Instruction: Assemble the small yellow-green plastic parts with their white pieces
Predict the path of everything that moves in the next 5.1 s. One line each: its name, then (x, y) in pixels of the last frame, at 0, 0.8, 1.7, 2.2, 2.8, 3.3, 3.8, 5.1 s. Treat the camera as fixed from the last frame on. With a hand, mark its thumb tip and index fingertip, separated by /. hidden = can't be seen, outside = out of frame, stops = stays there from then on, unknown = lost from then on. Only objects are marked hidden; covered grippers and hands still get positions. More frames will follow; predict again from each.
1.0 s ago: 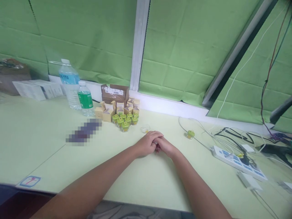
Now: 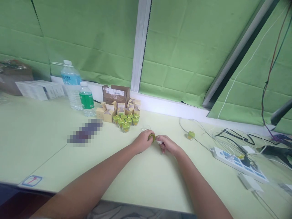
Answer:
left hand: (152, 137)/(156, 136) (154, 131)/(154, 134) (152, 132)/(154, 134) (153, 133)/(155, 135) (156, 134)/(155, 135) (158, 135)/(157, 136) (158, 135)/(156, 134) (156, 140)/(159, 129)
right hand: (158, 140)/(158, 142) (157, 134)/(158, 138) (157, 134)/(155, 132) (157, 135)/(155, 135) (156, 135)/(154, 134) (157, 134)/(155, 134) (157, 133)/(156, 133) (157, 135)/(156, 136)

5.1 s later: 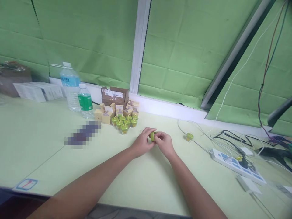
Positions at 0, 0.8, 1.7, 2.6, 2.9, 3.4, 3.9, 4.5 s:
yellow-green plastic cap: (152, 136) (148, 134) (147, 140) (147, 139) (149, 138) (150, 139) (149, 139) (153, 138)
left hand: (154, 142)/(157, 131) (149, 140)/(151, 132) (140, 131)/(144, 126) (149, 143)/(149, 138) (150, 140)/(153, 135) (150, 142)/(156, 138) (150, 141)/(156, 136) (151, 141)/(158, 136)
right hand: (155, 137)/(154, 138) (160, 131)/(160, 133) (159, 135)/(159, 135) (157, 134)/(156, 133) (155, 138)/(152, 136) (155, 140)/(151, 140) (153, 140)/(150, 142) (155, 137)/(157, 136)

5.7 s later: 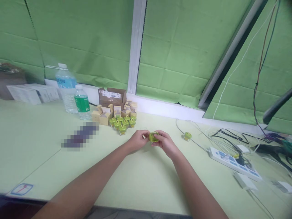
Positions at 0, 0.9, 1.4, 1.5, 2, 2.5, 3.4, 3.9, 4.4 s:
yellow-green plastic cap: (153, 137) (148, 137) (144, 134) (145, 134) (146, 138) stops
small white plastic piece: hidden hidden (156, 134) (155, 133) (149, 136) (147, 138) (147, 140) (146, 140) (147, 137)
left hand: (150, 139)/(152, 141) (153, 139)/(154, 133) (148, 136)/(149, 130) (147, 137)/(150, 130) (148, 139)/(151, 136) (147, 140)/(147, 139) (149, 141)/(148, 141) (147, 142)/(147, 141) (150, 140)/(150, 137)
right hand: (154, 135)/(154, 137) (153, 135)/(152, 137) (153, 137)/(154, 132) (152, 135)/(154, 130) (148, 139)/(149, 134) (148, 138)/(147, 137) (147, 140)/(146, 138) (146, 141)/(145, 140) (151, 134)/(154, 133)

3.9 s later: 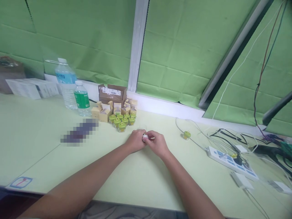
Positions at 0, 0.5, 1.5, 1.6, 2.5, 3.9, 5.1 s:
left hand: (147, 139)/(146, 139) (149, 138)/(149, 135) (150, 138)/(150, 136) (150, 139)/(150, 136) (149, 141)/(149, 138) (148, 135)/(152, 136) (148, 136)/(152, 133)
right hand: (145, 139)/(144, 137) (150, 132)/(153, 131) (149, 132)/(146, 134) (150, 132)/(147, 135) (147, 134)/(144, 137) (149, 134)/(147, 135) (151, 133)/(148, 132)

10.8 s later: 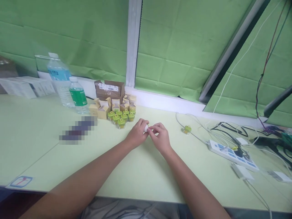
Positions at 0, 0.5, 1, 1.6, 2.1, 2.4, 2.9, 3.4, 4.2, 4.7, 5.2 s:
right hand: (149, 130)/(148, 130) (151, 131)/(152, 133) (153, 131)/(153, 132) (153, 131)/(153, 132) (154, 130)/(154, 132) (153, 130)/(152, 131) (150, 129)/(153, 128) stops

